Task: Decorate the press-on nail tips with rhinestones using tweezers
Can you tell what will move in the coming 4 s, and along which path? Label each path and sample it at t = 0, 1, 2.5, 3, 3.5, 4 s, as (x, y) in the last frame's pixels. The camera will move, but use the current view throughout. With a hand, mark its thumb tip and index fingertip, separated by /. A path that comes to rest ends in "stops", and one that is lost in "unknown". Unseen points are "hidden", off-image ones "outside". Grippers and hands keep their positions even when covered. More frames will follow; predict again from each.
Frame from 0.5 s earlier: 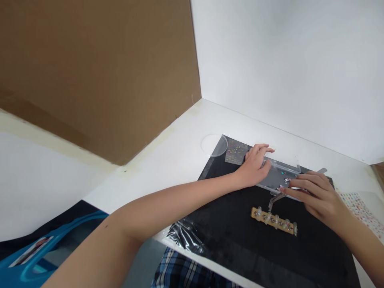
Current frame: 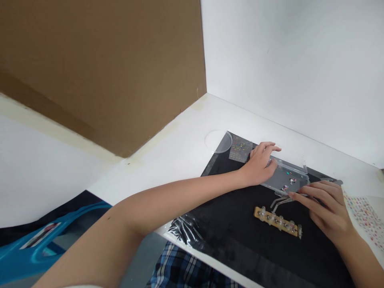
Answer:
curved metal tweezers: (299, 196) (300, 197) (321, 176) (320, 170) (322, 171) (325, 171)
left hand: (274, 160)/(282, 153) (273, 160)/(281, 153) (272, 160)/(279, 153) (271, 158)/(276, 150) (273, 154)/(277, 150) (272, 153)/(276, 151)
right hand: (308, 196)/(289, 192) (308, 197)/(293, 192) (326, 182)/(326, 170) (317, 176)/(325, 168) unknown

